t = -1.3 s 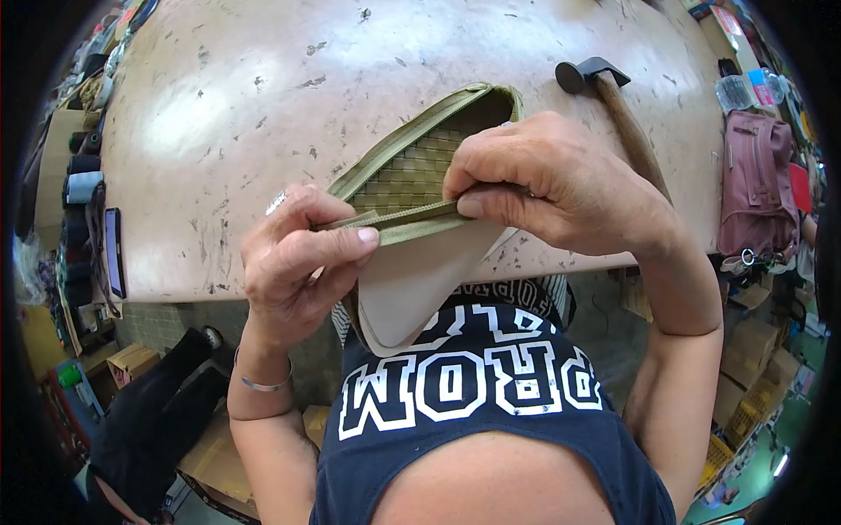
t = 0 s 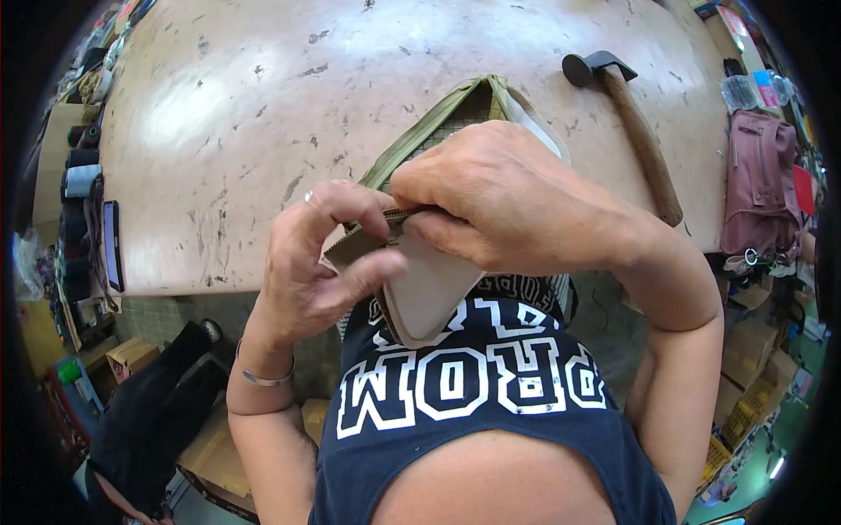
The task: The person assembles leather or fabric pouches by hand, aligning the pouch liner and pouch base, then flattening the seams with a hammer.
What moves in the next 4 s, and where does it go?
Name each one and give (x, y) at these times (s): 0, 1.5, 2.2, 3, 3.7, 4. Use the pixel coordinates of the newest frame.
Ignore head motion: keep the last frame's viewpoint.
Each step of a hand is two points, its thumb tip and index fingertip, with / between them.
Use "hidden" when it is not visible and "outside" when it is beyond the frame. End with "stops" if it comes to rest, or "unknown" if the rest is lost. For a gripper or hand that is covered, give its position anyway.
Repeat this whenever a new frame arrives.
olive-lined zipper pouch: (434, 217) (430, 205) (437, 162) (436, 249) (447, 238) (464, 250)
left hand: (400, 254)/(380, 227) (427, 243)/(453, 203) (435, 245)/(463, 240) (422, 258)/(438, 241) (435, 245)/(456, 226) (408, 247)/(425, 206)
right hand: (424, 226)/(429, 204) (523, 230)/(492, 197) (517, 208)/(504, 190) (507, 234)/(500, 231) (497, 222)/(491, 206) (521, 209)/(515, 203)

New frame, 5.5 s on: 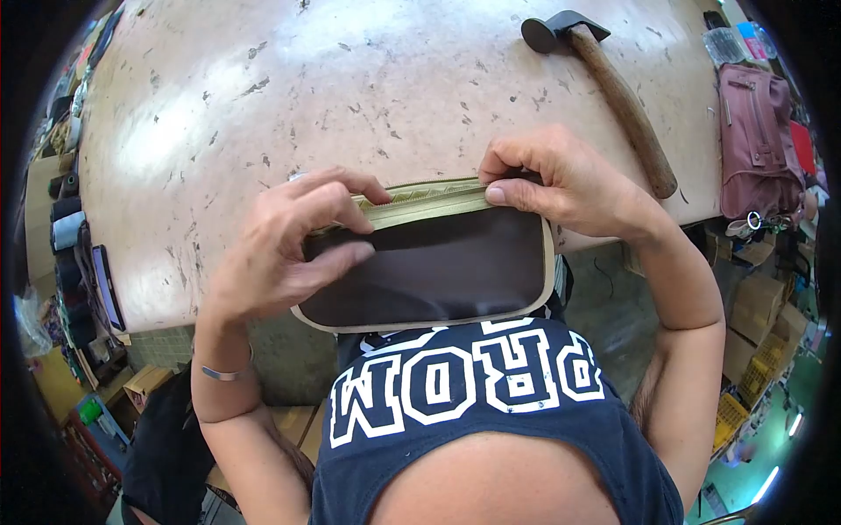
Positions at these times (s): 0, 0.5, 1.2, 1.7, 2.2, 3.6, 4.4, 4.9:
olive-lined zipper pouch: (427, 256) (427, 262) (435, 263) (436, 270) (450, 261) (440, 259) (431, 260) (433, 267)
left hand: (367, 239)/(357, 227) (418, 245)/(420, 221) (421, 256)/(419, 242) (420, 251)/(419, 236) (437, 226)/(437, 200) (353, 236)/(371, 225) (361, 248)/(354, 221) (357, 251)/(353, 235)
right hand: (491, 195)/(492, 187) (495, 209)/(498, 197) (486, 219)/(488, 210) (487, 221)/(487, 208) (476, 193)/(482, 185) (434, 197)/(436, 185) (418, 211)/(425, 196) (425, 216)/(422, 206)

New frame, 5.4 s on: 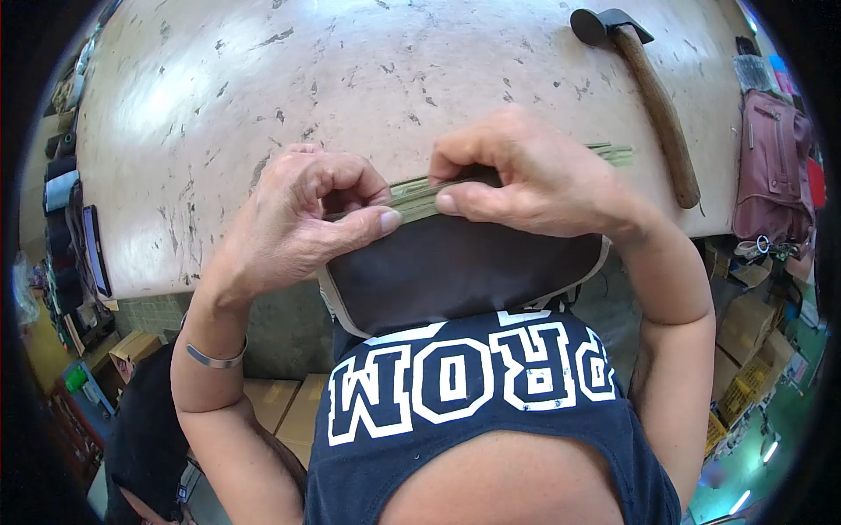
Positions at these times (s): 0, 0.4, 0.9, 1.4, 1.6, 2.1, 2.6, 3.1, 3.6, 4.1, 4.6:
olive-lined zipper pouch: (460, 252) (448, 250) (448, 253) (456, 261) (458, 253) (512, 100) (379, 35) (355, 40) (347, 43) stops
wooden-handled hammer: (652, 92) (652, 92) (652, 92) (652, 92) (652, 92) (644, 75) (634, 54) (561, 29) (530, 68) (483, 122) (541, 53)
left hand: (389, 231)/(364, 216) (345, 225)/(365, 210) (346, 253)/(359, 223) (369, 271)/(358, 241) (358, 276)/(332, 245) (338, 110)/(444, 55) (347, 52)/(411, 0) (345, 58)/(401, 0) (359, 55)/outside (357, 47)/outside (359, 56)/(401, 7)
right hand: (453, 202)/(451, 192) (439, 201)/(443, 197) (437, 207)/(442, 200) (425, 228)/(432, 219) (525, 195)/(537, 183) (639, 103)/(643, 36) (616, 65)/(626, 32) (542, 9)/outside (499, 68)/(448, 20) (446, 132)/(387, 86) (513, 51)/outside

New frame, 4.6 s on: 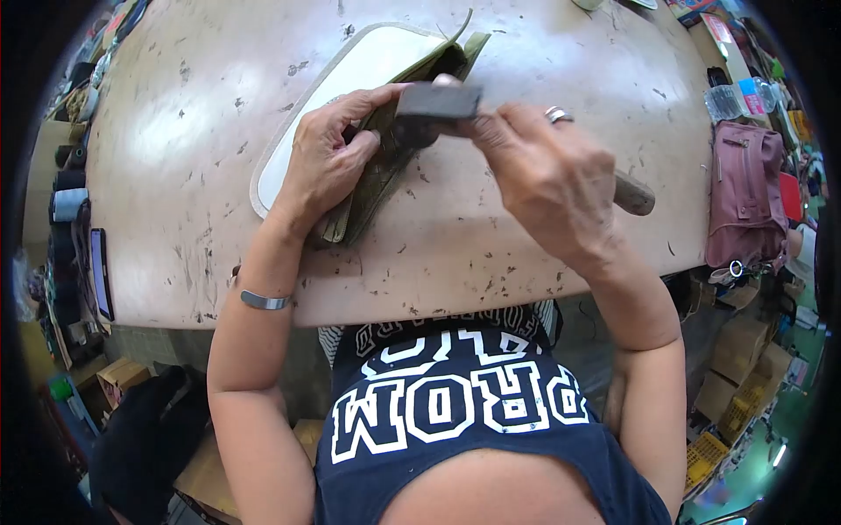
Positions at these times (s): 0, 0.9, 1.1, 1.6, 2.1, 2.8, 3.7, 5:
olive-lined zipper pouch: (355, 125) (344, 66) (295, 76) (256, 186) (286, 194) (289, 189) (307, 153) (333, 79)
wooden-handled hammer: (513, 144) (478, 149) (465, 144) (424, 151) (452, 118) (440, 113) (433, 230) (507, 118)
left hand: (366, 135)/(402, 91) (319, 139)/(320, 79) (280, 162)/(263, 108) (289, 305)/(306, 269) (266, 198)/(299, 133) (288, 188)/(301, 119) (307, 150)/(320, 86) (164, 183)/(174, 137)
right hand: (492, 138)/(449, 88) (438, 132)/(426, 115) (415, 140)/(396, 120) (363, 166)/(306, 146) (422, 109)/(377, 78) (402, 105)/(355, 74) (383, 243)/(337, 219) outside

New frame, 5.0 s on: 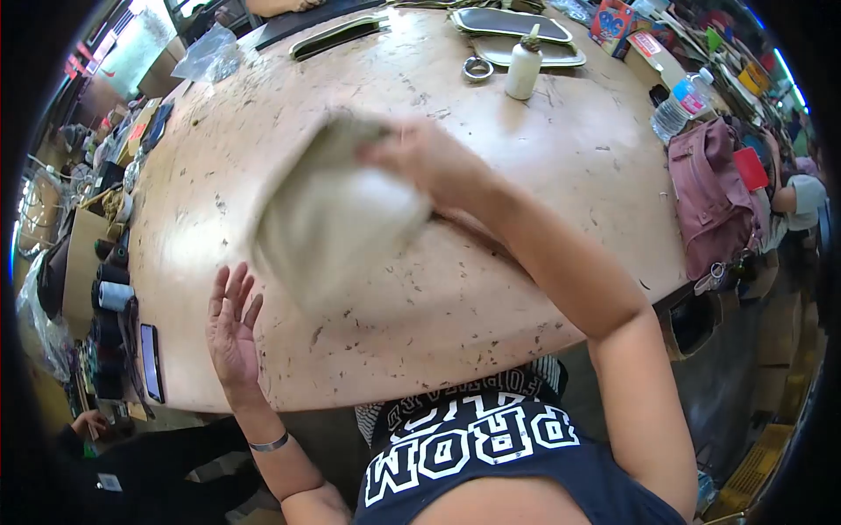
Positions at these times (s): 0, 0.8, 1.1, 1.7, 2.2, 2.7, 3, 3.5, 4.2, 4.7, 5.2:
olive-lined zipper pouch: (342, 210) (306, 62) stops
dark pouch with cream trim: (513, 24) (513, 24) (513, 24) (513, 24) (504, 18) (510, 24) (511, 21) (430, 56) (234, 216) (252, 243) (252, 243)
stack of cream-trimmed pouches: (532, 52) (532, 52) (532, 52) (532, 52) (517, 41) (519, 44) (521, 42) outside (268, 226) (264, 270) (264, 270)
left hand: (232, 300)/(232, 266) (337, 309)/(340, 282) (337, 310)/(341, 284) (333, 315)/(339, 285) unknown
right hand: (360, 165)/(355, 160) (478, 91)/(473, 71) (483, 98)/(485, 87) (555, 46)/(546, 56) (548, 27)/(543, 36) (546, 30)/(543, 36) (545, 27)/(541, 34) outside (289, 148)/(290, 141) (351, 193)/(353, 153) (380, 232)/(361, 211)

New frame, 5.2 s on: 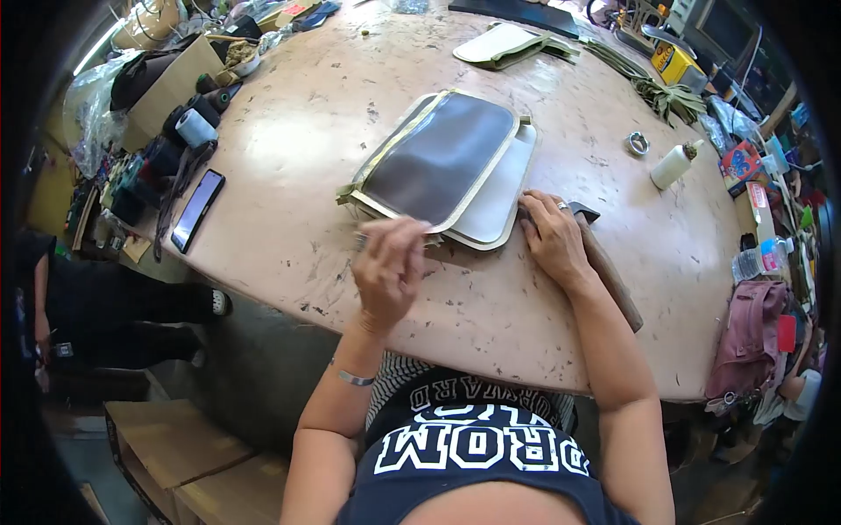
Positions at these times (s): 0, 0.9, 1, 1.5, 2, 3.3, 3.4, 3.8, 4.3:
dark pouch with cream trim: (434, 160) (439, 159) (439, 158) (438, 158) (434, 160) (453, 136) (454, 135) (434, 58) (551, 278)
left hand: (415, 234)/(422, 224) (361, 165)/(357, 171) (363, 165)/(357, 167) (341, 160)/(342, 163) (324, 167)/(330, 165) (402, 168)/(402, 171) (404, 168)/(406, 172) (409, 26)/(396, 23) (473, 304)/(435, 300)
right hand: (526, 224)/(524, 198) (527, 219)/(525, 188) (511, 221)/(497, 185) (481, 239)/(448, 209) (482, 240)/(447, 209) (484, 241)/(465, 202) (474, 237)/(453, 206) (435, 223)/(417, 203) (488, 144)/(482, 115)

